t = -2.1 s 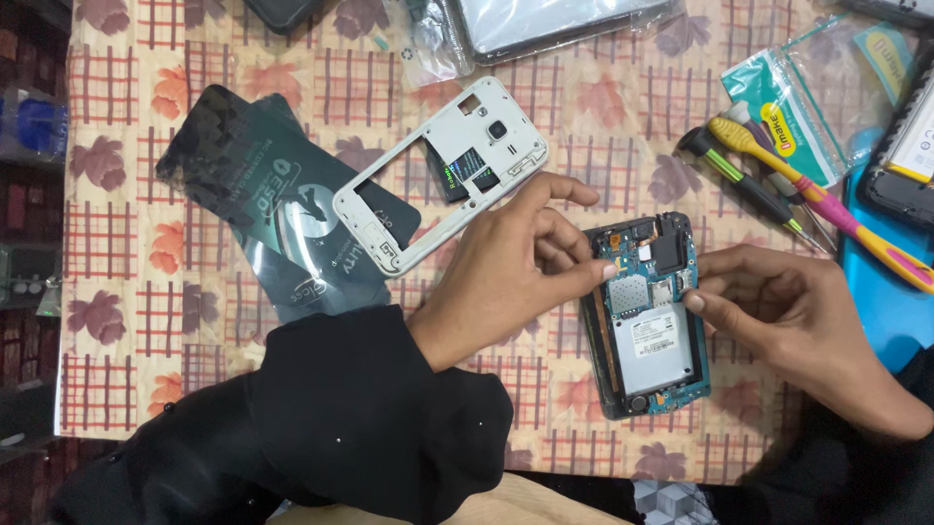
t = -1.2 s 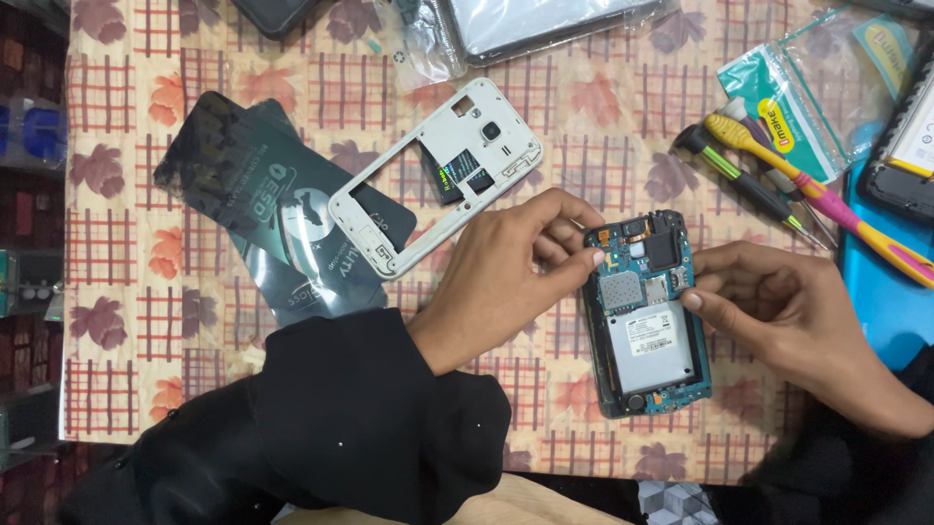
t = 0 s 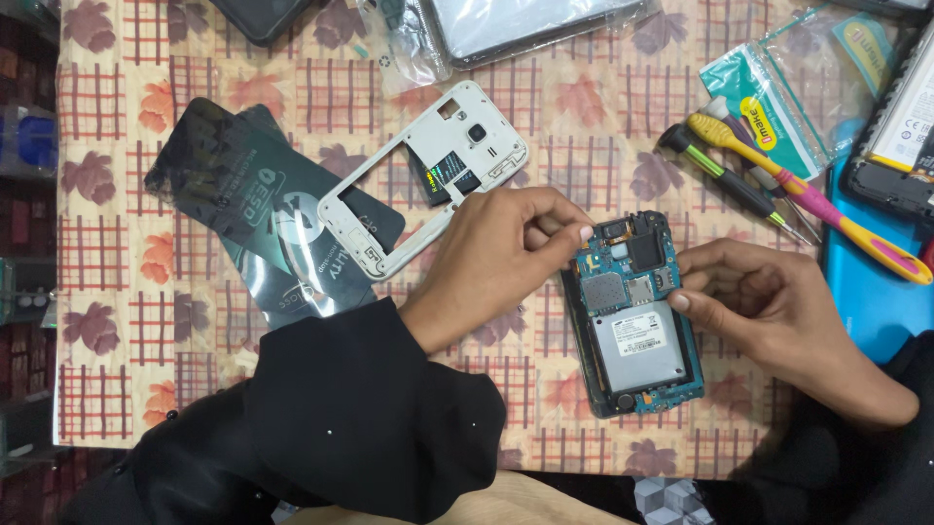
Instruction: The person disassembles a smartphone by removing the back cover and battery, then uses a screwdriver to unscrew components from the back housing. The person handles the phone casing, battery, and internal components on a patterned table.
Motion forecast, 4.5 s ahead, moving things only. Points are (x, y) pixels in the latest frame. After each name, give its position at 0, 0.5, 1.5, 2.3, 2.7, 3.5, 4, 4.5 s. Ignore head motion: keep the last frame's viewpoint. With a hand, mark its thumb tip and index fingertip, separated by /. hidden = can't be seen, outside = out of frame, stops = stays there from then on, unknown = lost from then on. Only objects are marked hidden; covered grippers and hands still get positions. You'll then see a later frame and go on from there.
left hand: (579, 234)/(583, 229) (570, 231)/(590, 213) (578, 267)/(566, 227) (587, 268)/(582, 225) (589, 264)/(584, 237) (586, 253)/(588, 240) (584, 273)/(584, 245) (582, 271)/(588, 243)
right hand: (680, 302)/(668, 276) (686, 300)/(674, 275) (690, 305)/(680, 228) (687, 309)/(678, 232) (681, 311)/(677, 229) (671, 313)/(668, 234) (669, 316)/(668, 238) (659, 320)/(666, 246)

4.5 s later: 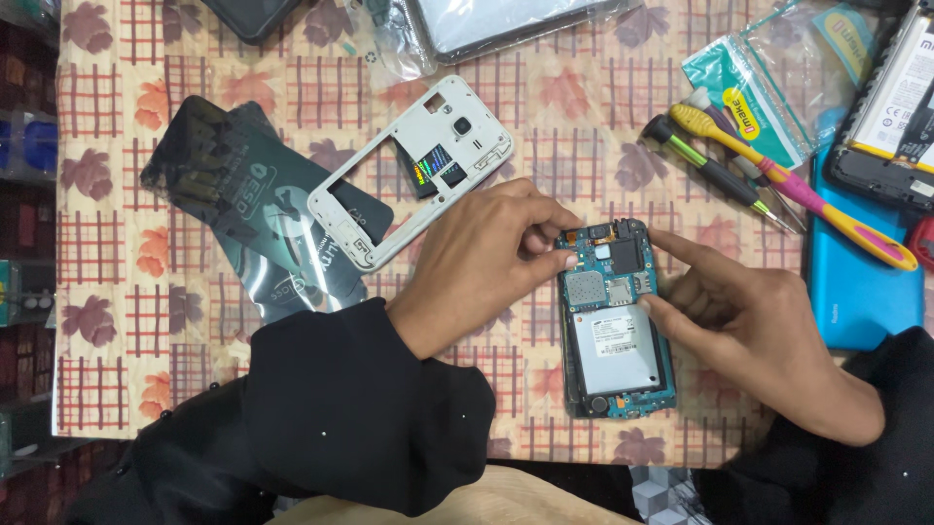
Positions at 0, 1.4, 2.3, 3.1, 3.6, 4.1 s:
right hand: (649, 310)/(655, 236) (644, 313)/(650, 234) (655, 311)/(650, 246) (645, 314)/(649, 245) (639, 336)/(648, 237) (624, 446)/(632, 260)

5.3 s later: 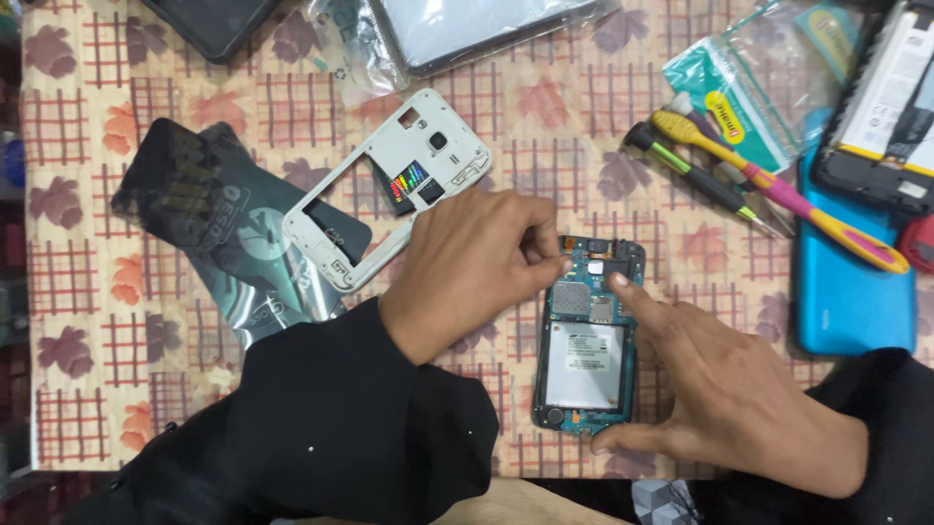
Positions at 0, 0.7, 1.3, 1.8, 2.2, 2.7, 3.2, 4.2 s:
left hand: (555, 264)/(541, 263) (537, 255)/(558, 237) (539, 244)/(551, 235) (551, 257)/(547, 241) (551, 266)/(548, 242) (548, 268)/(541, 244) (534, 274)/(532, 258) (537, 270)/(527, 262)

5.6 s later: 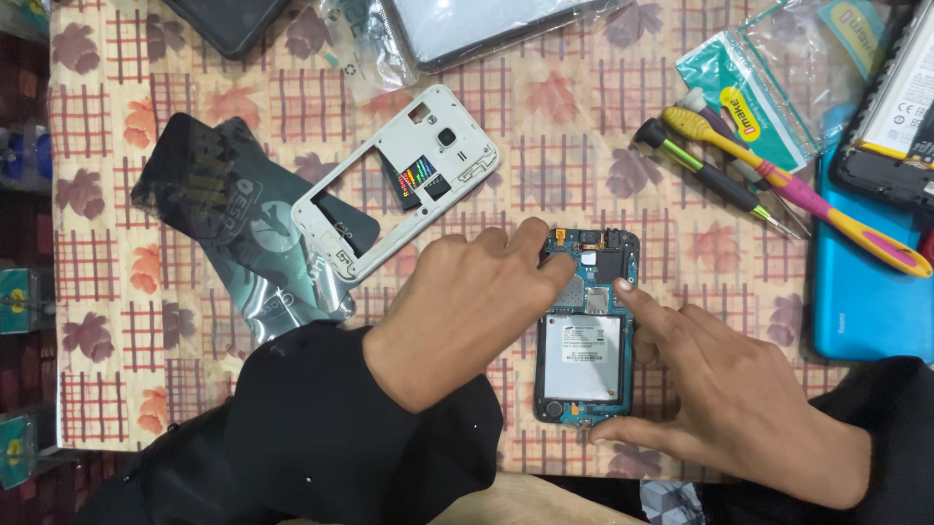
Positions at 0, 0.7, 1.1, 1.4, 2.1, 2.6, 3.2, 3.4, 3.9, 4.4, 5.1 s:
white phone back housing: (395, 184) (395, 184) (395, 184) (395, 184) (395, 184) (395, 184) (395, 184) (395, 184) (395, 184) (395, 184) (395, 163)
black and green screwdriver: (703, 169) (703, 169) (703, 169) (703, 169) (703, 169) (703, 169) (700, 179) (705, 170) (715, 196) (863, 210) (859, 224)
left hand: (520, 280)/(527, 272) (566, 393)/(586, 230) (574, 425)/(585, 249) (567, 421)/(582, 257) (596, 414)/(599, 257) (444, 268)/(459, 263) (462, 291)/(467, 287) (465, 293)/(476, 283) (473, 275)/(462, 245) (331, 212)/(271, 97) (400, 170)/(369, 155)
right hand: (603, 438)/(629, 278) (648, 426)/(638, 258) (625, 424)/(627, 254) (629, 427)/(631, 254) (725, 259)/(753, 217) (710, 239)/(731, 186) (713, 232)/(726, 183) (724, 228)/(738, 176) (735, 249)/(739, 202) (783, 244)/(906, 220) (787, 244)/outside

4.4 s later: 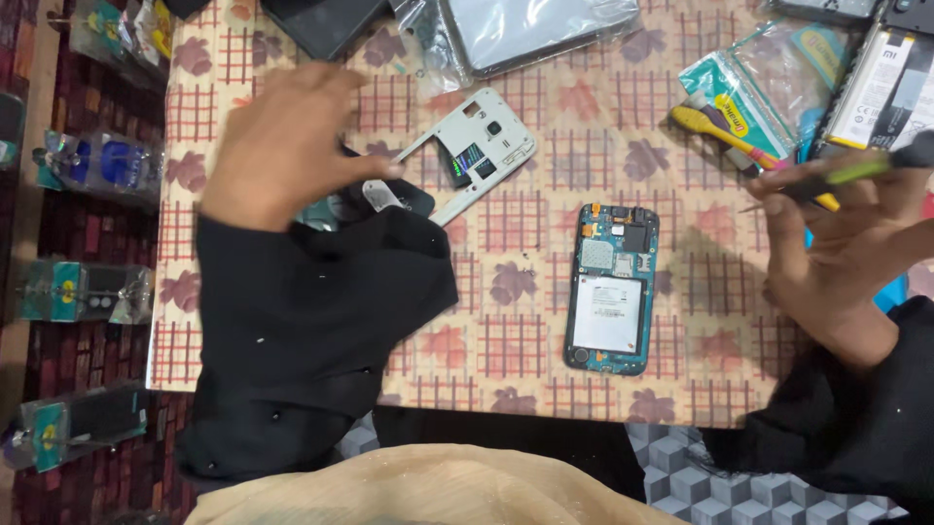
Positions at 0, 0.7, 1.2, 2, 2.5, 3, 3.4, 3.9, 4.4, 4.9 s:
white phone back housing: (450, 165) (462, 128) (632, 272) (616, 260) (612, 267) (619, 286) (620, 281) (620, 286) (617, 287) (625, 294)
black and green screwdriver: (843, 175) (841, 183) (763, 206) (750, 214) (739, 219) (732, 222) (745, 226) (751, 230) (709, 270) (700, 256)
left hand: (397, 175)/(357, 75) (470, 129)/(442, 120) (623, 271)/(615, 272) (615, 258)/(612, 241) (597, 263)/(582, 182) (601, 284)/(588, 212) (619, 336)/(620, 218) (622, 368)/(611, 223) (617, 373)/(614, 229) (626, 372)/(625, 235)
right hand: (781, 204)/(877, 169) (784, 204)/(927, 175) (744, 240)/(851, 134) (721, 244)/(836, 136) (714, 249)/(806, 145) (706, 257)/(781, 160) (719, 254)/(812, 151) (716, 254)/(816, 169) (713, 291)/(704, 228) (650, 295)/(686, 213)

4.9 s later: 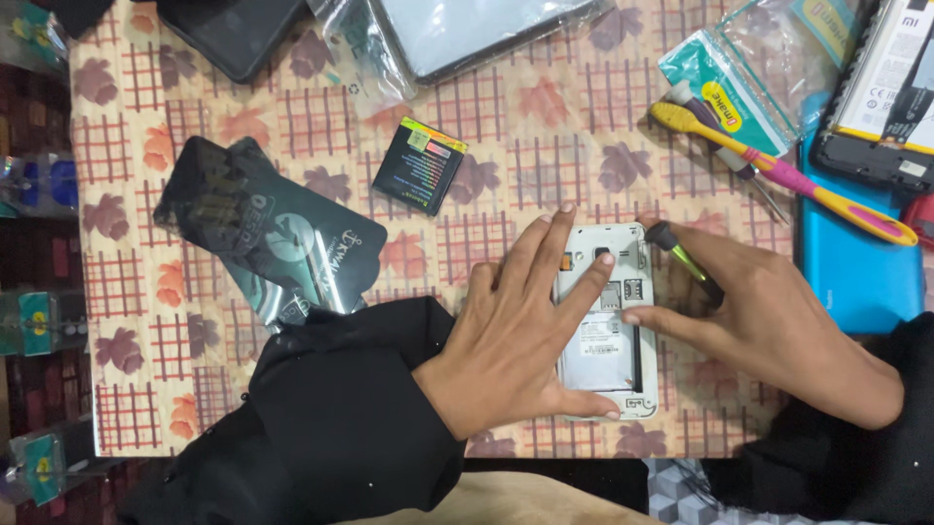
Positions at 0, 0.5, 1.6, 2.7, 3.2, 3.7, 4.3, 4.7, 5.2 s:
opened smartphone with blue circuit board: (607, 325) (613, 361) (588, 382) (604, 383) (623, 393) (632, 373) (623, 381) (626, 372) (628, 357)
white phone back housing: (607, 321) (567, 377) (588, 368) (604, 378) (624, 388) (638, 365) (627, 375) (630, 367) (632, 349)
black and green screwdriver: (690, 267) (640, 277) (714, 274) (664, 280) (679, 297) (733, 297) (727, 323) (717, 306) (722, 290)
left hand: (610, 414)/(600, 261) (599, 398)/(591, 266) (604, 383)/(591, 256) (563, 413)/(572, 275) (593, 405)/(612, 312) (584, 342)/(614, 262) (573, 334)/(599, 293) (583, 336)/(604, 290) (574, 314)/(606, 267)
right hand: (634, 320)/(672, 222) (599, 312)/(628, 258) (652, 325)/(648, 257) (618, 363)/(637, 264) (644, 352)/(633, 305) (669, 336)/(669, 278) (669, 383)/(659, 283) (664, 360)/(647, 296) (677, 322)/(675, 295)

